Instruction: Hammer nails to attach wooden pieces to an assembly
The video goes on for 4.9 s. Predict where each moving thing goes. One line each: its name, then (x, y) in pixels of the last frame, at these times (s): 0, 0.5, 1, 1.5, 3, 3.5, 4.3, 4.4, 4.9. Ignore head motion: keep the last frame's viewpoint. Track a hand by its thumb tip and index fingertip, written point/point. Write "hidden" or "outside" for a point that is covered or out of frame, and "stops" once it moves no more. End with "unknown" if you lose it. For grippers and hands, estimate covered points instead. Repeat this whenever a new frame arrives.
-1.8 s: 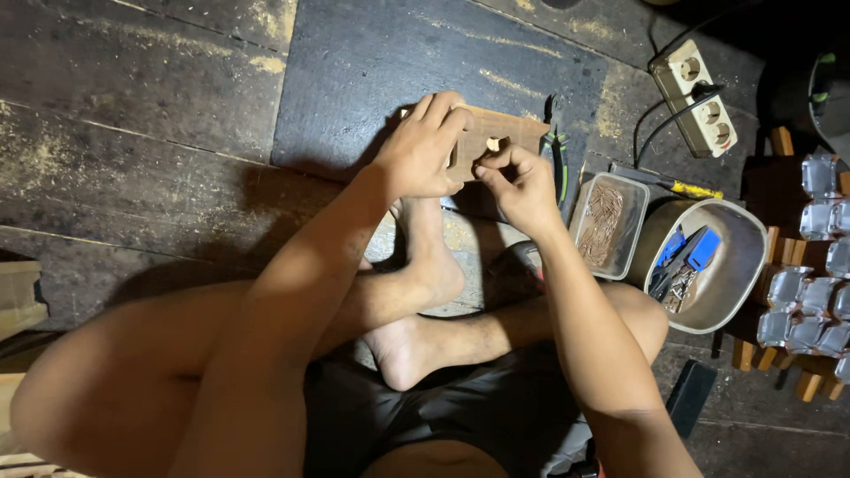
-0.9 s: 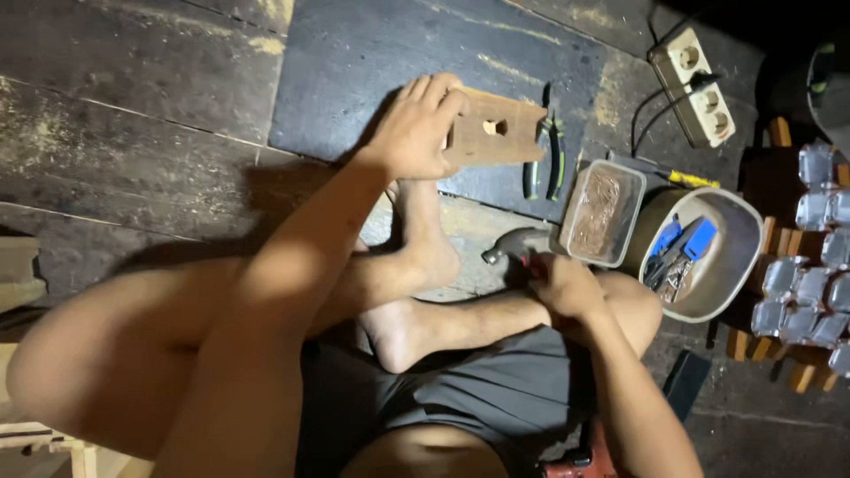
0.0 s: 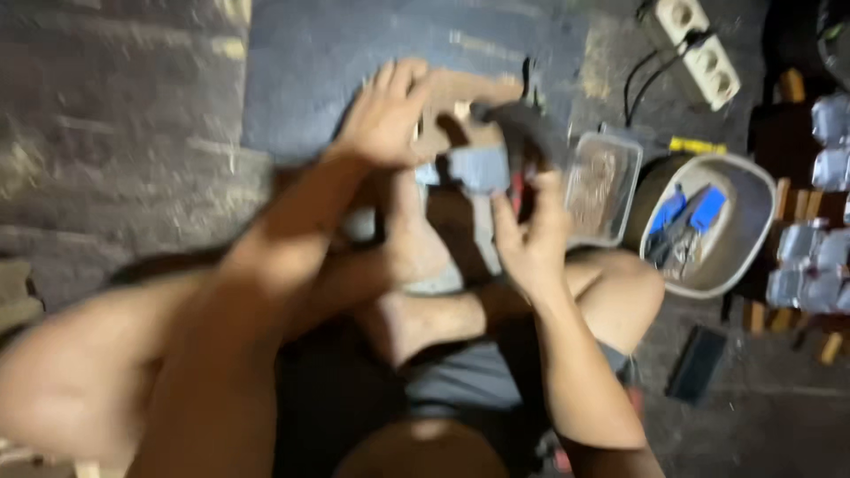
brown wooden assembly with keyhole cutout: (458, 112) (462, 111) (467, 103) (470, 105) (468, 102) (468, 102) (483, 115) stops
claw hammer with red and black handle: (521, 159) (513, 165) (501, 173) (464, 181) (485, 20) (551, 192) (527, 239) stops
pale notched wooden panel: hidden hidden hidden hidden (245, 3) (319, 31) (317, 53) stops
left hand: (443, 142)/(441, 73) (448, 145)/(441, 76) (436, 149)/(441, 73) (430, 145)/(441, 75) outside outside (439, 123)/(401, 70) (444, 123)/(405, 69) (449, 126)/(431, 102)
right hand: (500, 192)/(519, 193) (491, 197)/(505, 192) (480, 206)/(495, 193) (474, 203)/(476, 186) (466, 60)/(490, 23) (533, 224)/(551, 199) (567, 206)/(568, 194) (566, 208)/(573, 193) (562, 212)/(565, 202)

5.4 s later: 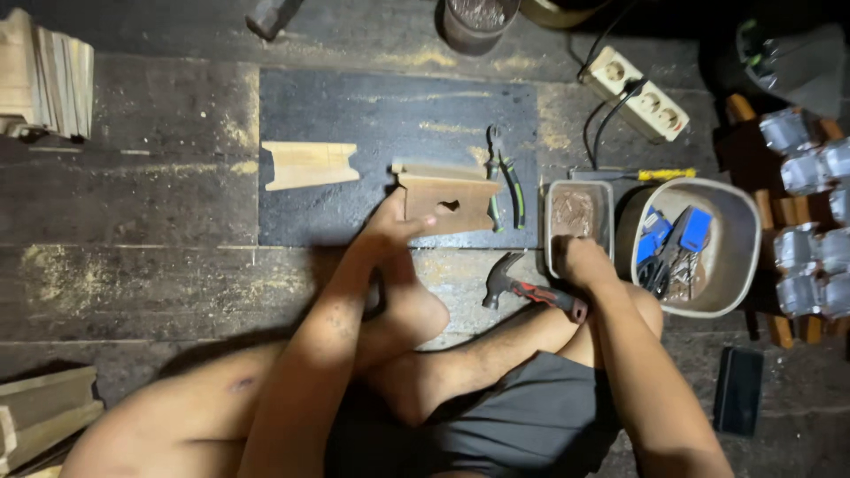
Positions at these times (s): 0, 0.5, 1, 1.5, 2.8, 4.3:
brown wooden assembly with keyhole cutout: (446, 202) (442, 194) (445, 186) (443, 183) (434, 186) (456, 196)
claw hammer with red and black handle: (529, 288) (529, 288) (529, 288) (529, 288) (529, 288) (526, 262)
left hand: (435, 225)/(426, 192) (438, 217)/(426, 188) (439, 191)/(429, 168) (443, 187)/(432, 164) (434, 199)/(447, 177) (461, 217)/(456, 218)
right hand: (560, 261)/(559, 260) (567, 243)/(567, 238) (480, 213)/(487, 201) (463, 204)/(470, 201) (463, 205)/(475, 192) (536, 291)/(550, 280)

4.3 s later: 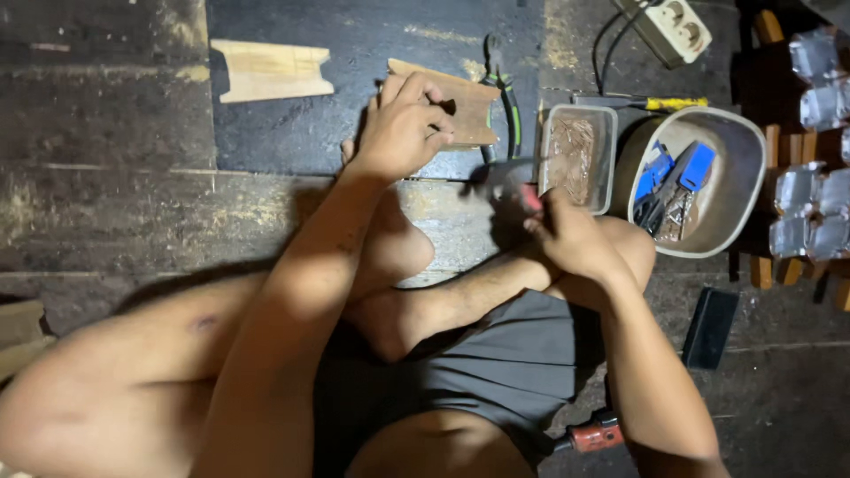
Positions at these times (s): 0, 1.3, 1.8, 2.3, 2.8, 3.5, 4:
brown wooden assembly with keyhole cutout: (449, 106) (453, 96) (448, 95) (446, 99) (450, 100) (445, 100) (452, 128)
claw hammer with red and black handle: (521, 194) (493, 158) (484, 158) (508, 156) (480, 163) (508, 212) (490, 223)
left hand: (453, 138)/(447, 140) (451, 133)/(449, 71) (447, 138)/(449, 75) (450, 138)/(445, 78) (445, 128)/(448, 88) (407, 107)/(399, 111) (441, 135)/(446, 113)
right hand: (530, 225)/(546, 213) (483, 188)/(499, 147) (476, 194)/(486, 151) (496, 192)/(517, 148) (483, 201)/(488, 162) (502, 239)/(511, 192) (545, 183)/(546, 173)

